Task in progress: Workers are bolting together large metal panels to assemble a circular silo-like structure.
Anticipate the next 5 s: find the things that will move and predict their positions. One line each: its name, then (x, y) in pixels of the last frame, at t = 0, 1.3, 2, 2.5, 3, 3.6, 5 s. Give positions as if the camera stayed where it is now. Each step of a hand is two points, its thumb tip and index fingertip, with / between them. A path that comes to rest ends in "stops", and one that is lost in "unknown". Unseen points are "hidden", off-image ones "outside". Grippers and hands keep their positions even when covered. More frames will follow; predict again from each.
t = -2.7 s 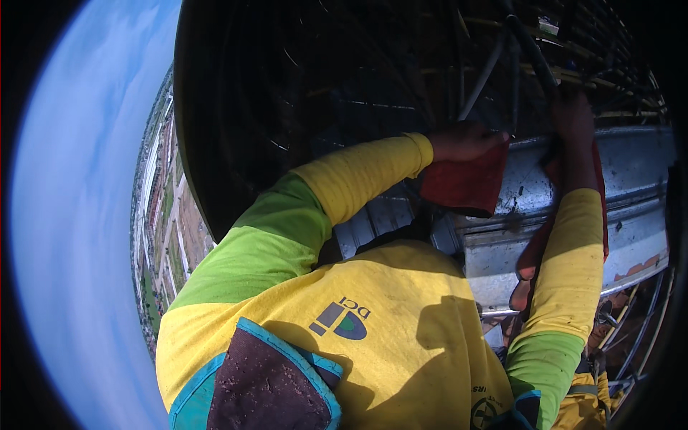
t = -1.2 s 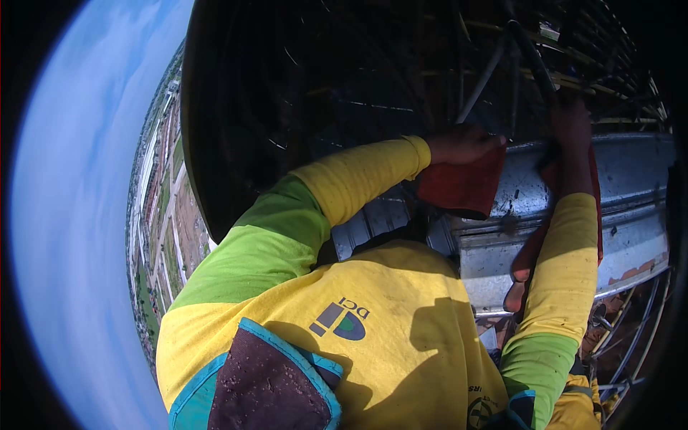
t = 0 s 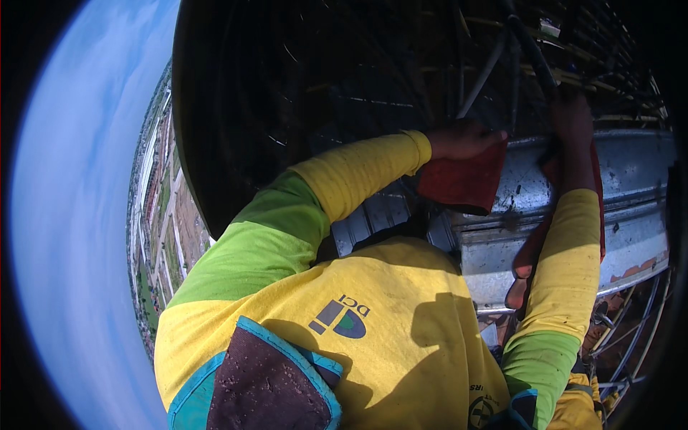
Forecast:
right hand: (552, 84)/(559, 91) (548, 83)/(555, 98) (550, 97)/(557, 106) (552, 97)/(559, 103) (551, 94)/(557, 101) stops

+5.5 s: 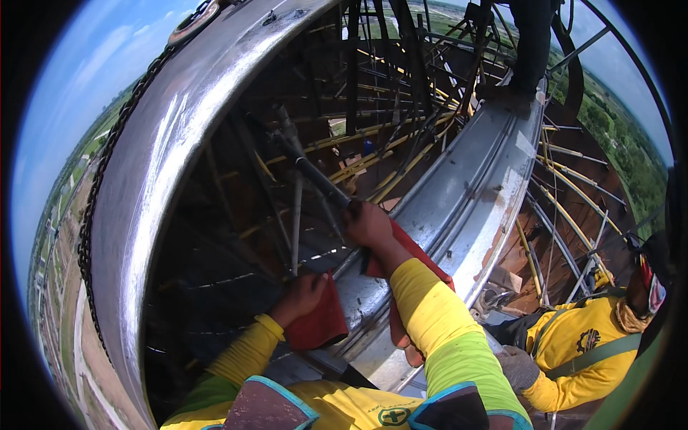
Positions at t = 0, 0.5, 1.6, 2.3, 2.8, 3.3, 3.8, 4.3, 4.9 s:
left hand: (324, 276)/(321, 280) (325, 275)/(322, 283) (326, 276)/(323, 283) (325, 276)/(323, 283) (325, 274)/(322, 281) (324, 275)/(322, 280) (325, 276)/(324, 274) (327, 275)/(325, 277) (309, 271)/(309, 278)

